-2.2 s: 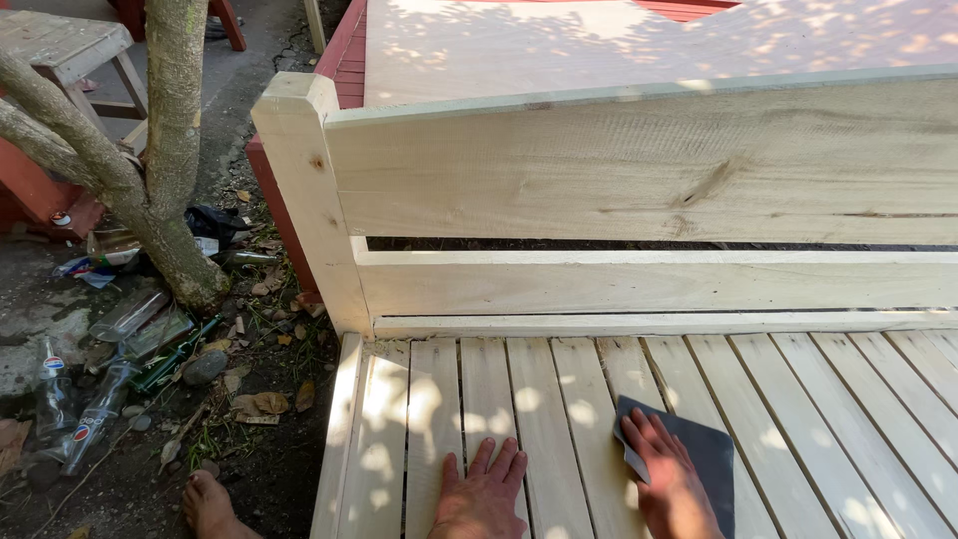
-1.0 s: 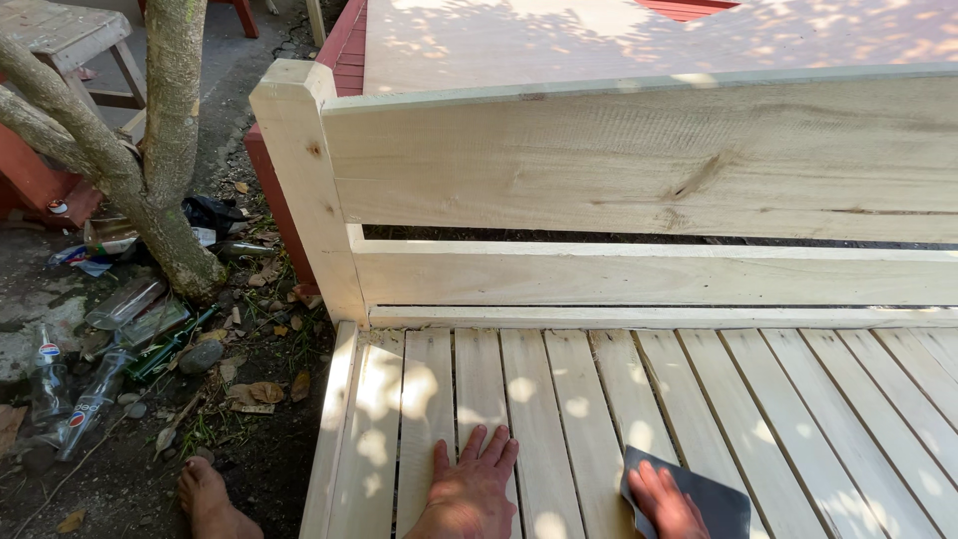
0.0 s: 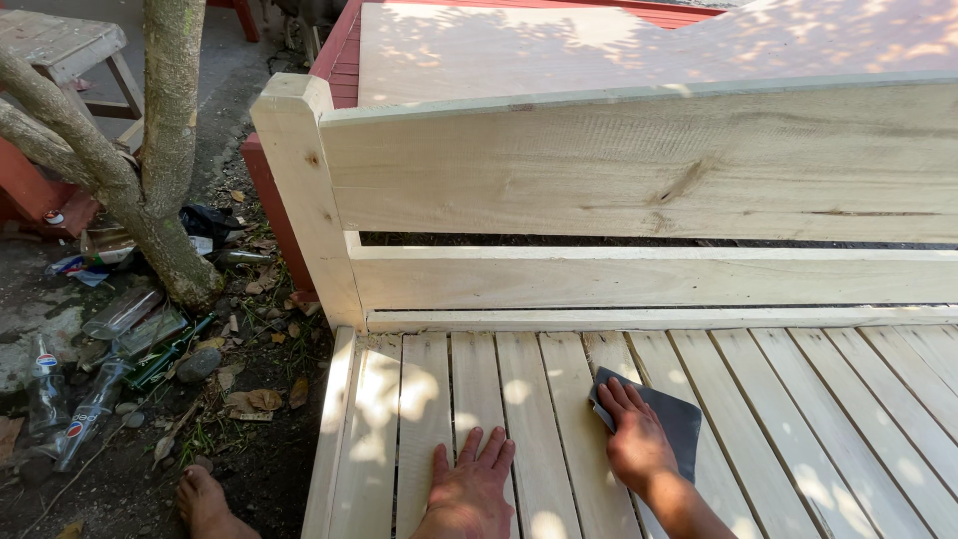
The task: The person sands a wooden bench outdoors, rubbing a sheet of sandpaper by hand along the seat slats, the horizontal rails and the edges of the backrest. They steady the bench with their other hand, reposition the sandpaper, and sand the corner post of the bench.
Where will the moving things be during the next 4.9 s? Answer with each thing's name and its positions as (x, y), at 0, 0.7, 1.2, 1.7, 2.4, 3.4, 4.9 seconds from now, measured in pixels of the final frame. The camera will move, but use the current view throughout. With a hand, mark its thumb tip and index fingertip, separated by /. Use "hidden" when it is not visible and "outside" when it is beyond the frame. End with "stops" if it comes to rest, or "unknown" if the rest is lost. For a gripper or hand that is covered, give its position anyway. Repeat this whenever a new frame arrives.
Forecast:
dark gray sandpaper sheet: (648, 422) (662, 462) (647, 425) (643, 414) (646, 428) (669, 439) (721, 440)
left hand: (508, 514)/(507, 441) (510, 512)/(508, 442) (508, 513)/(508, 442) (509, 512)/(508, 442) (514, 513)/(508, 442) (542, 511)/(531, 445) (548, 514)/(543, 446)
right hand: (620, 438)/(607, 392) (632, 468)/(613, 416) (614, 433)/(604, 394) (617, 424)/(601, 383) (611, 441)/(601, 397) (627, 447)/(625, 400) (672, 432)/(679, 398)

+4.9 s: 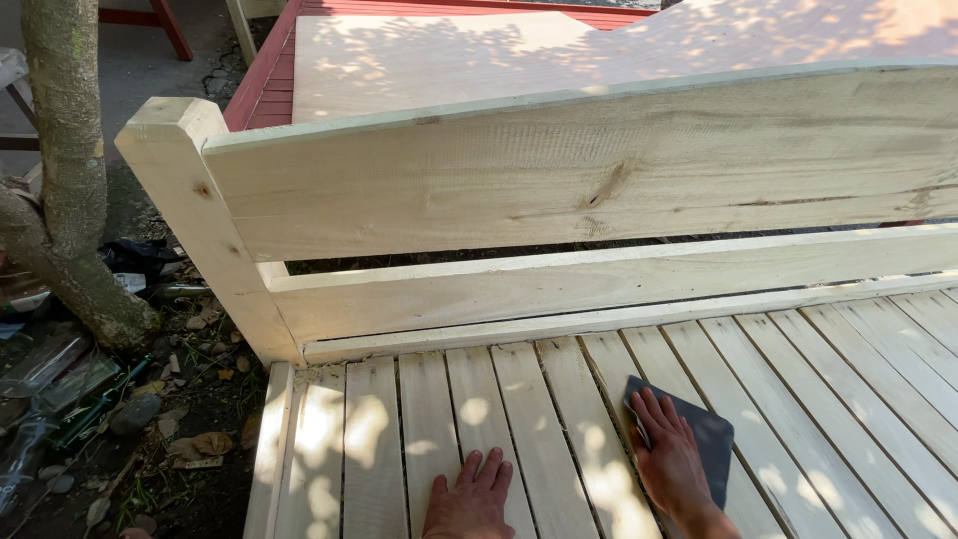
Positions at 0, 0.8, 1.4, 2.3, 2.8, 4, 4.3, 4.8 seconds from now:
dark gray sandpaper sheet: (681, 434) (760, 512) (764, 538) (673, 407) (402, 370) (380, 369) (540, 352) (474, 365)
left hand: (513, 535)/(506, 462) (528, 524)/(500, 464) (543, 538)/(520, 490) (463, 508)/(463, 475) (421, 499)/(434, 459) (375, 483)/(374, 435) (367, 487)/(369, 436) (365, 479)/(366, 433)
right hand: (634, 431)/(638, 396) (704, 503)/(704, 470) (720, 527)/(718, 486) (630, 367)/(649, 345) (367, 386)/(356, 344) (334, 366)/(329, 345) (491, 342)/(493, 319) (445, 381)/(427, 333)

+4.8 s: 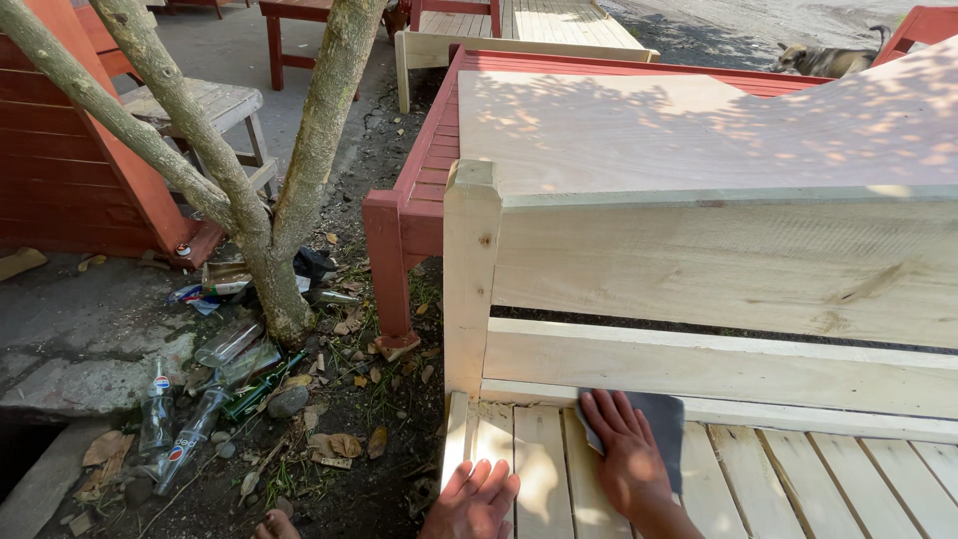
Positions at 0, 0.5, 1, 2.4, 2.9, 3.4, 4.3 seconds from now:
dark gray sandpaper sheet: (633, 434) (584, 428) (538, 417) (568, 420) (751, 439) (847, 449) (673, 430)
left hand: (501, 525)/(508, 477) (500, 528)/(508, 479) (501, 528)/(512, 478) (555, 467)/(553, 402) (559, 446)/(550, 389) (585, 433)/(585, 372) (493, 478)/(478, 421)
right hand: (599, 443)/(584, 389) (542, 424)/(539, 387) (502, 400)/(501, 381) (513, 419)/(512, 374) (689, 415)/(699, 391) (785, 411)/(789, 405) (617, 408)/(624, 386)

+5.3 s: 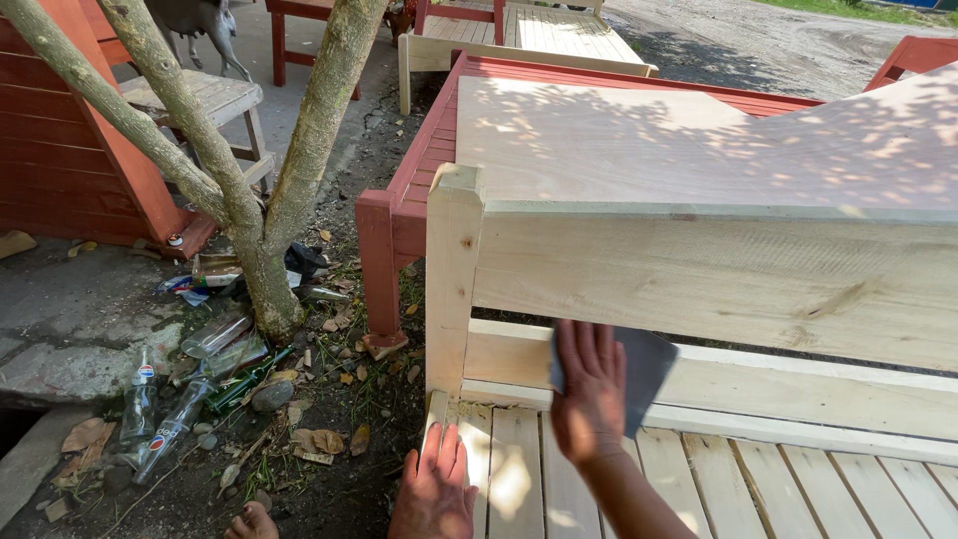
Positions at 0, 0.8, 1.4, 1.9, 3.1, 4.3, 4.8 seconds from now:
dark gray sandpaper sheet: (611, 374) (565, 367) (548, 365) (668, 377) (692, 382) (717, 380) (557, 357)
left hand: (477, 495)/(459, 439) (546, 316)/(534, 236) (530, 290)/(527, 196) (511, 279)/(525, 196) (519, 279)/(517, 187) (503, 278)/(514, 188) (508, 284)/(512, 195)
right hand: (578, 379)/(567, 318) (509, 372)/(520, 325) (482, 370)/(492, 315) (609, 352)/(614, 319) (628, 363)/(646, 320) (663, 369)/(670, 326) (500, 345)/(502, 328)

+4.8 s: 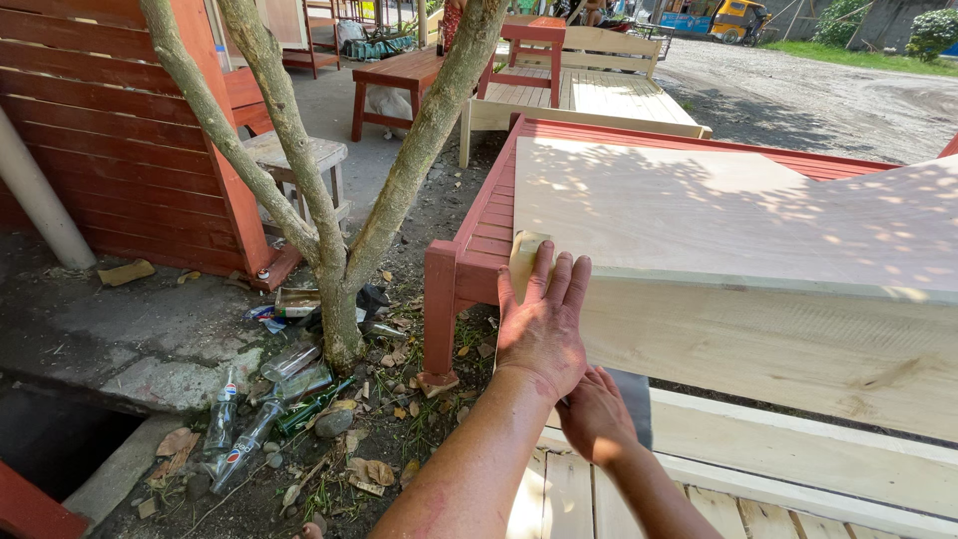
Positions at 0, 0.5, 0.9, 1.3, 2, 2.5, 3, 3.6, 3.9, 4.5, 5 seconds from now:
dark gray sandpaper sheet: (611, 407) (596, 410) (618, 418) (634, 422) (595, 409) (602, 411) (589, 414) (643, 421) (827, 468) (829, 461) (742, 434)
right hand: (556, 391)/(557, 376) (543, 401)/(545, 380) (575, 430)/(561, 381) (600, 437)/(593, 384) (544, 422)/(541, 377) (575, 431)/(555, 384) (545, 426)/(540, 381) (617, 455)/(603, 389) (762, 432)/(798, 396) (759, 430)/(779, 389) (679, 413)/(688, 370)

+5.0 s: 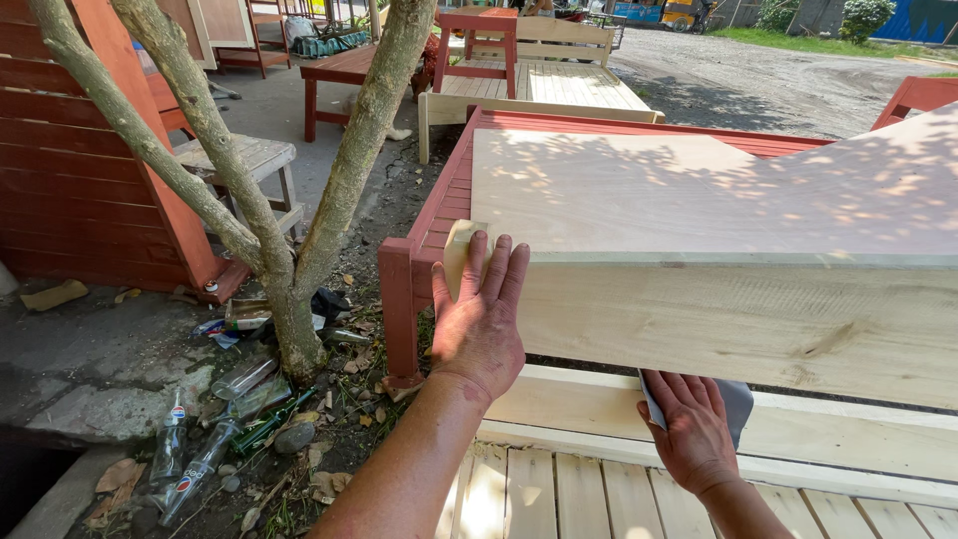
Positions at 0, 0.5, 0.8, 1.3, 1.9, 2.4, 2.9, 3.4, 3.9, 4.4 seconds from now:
dark gray sandpaper sheet: (696, 412) (580, 397) (690, 417) (728, 423) (754, 428) (653, 411) (556, 401) (653, 413) (545, 423) (782, 434)
left hand: (501, 328)/(516, 249) (503, 326)/(517, 246) (508, 328)/(518, 247) (507, 325)/(519, 245) (508, 328)/(518, 247) (506, 324)/(518, 245) (517, 334)/(519, 250) (525, 312)/(522, 245) stops
right hand: (635, 396)/(642, 351) (556, 415)/(532, 359) (627, 396)/(637, 355) (701, 410)/(680, 359) (734, 434)/(724, 360) (639, 415)/(613, 361) (519, 410)/(512, 368) (626, 409)/(622, 351) (510, 435)/(500, 389) (736, 420)/(751, 364)

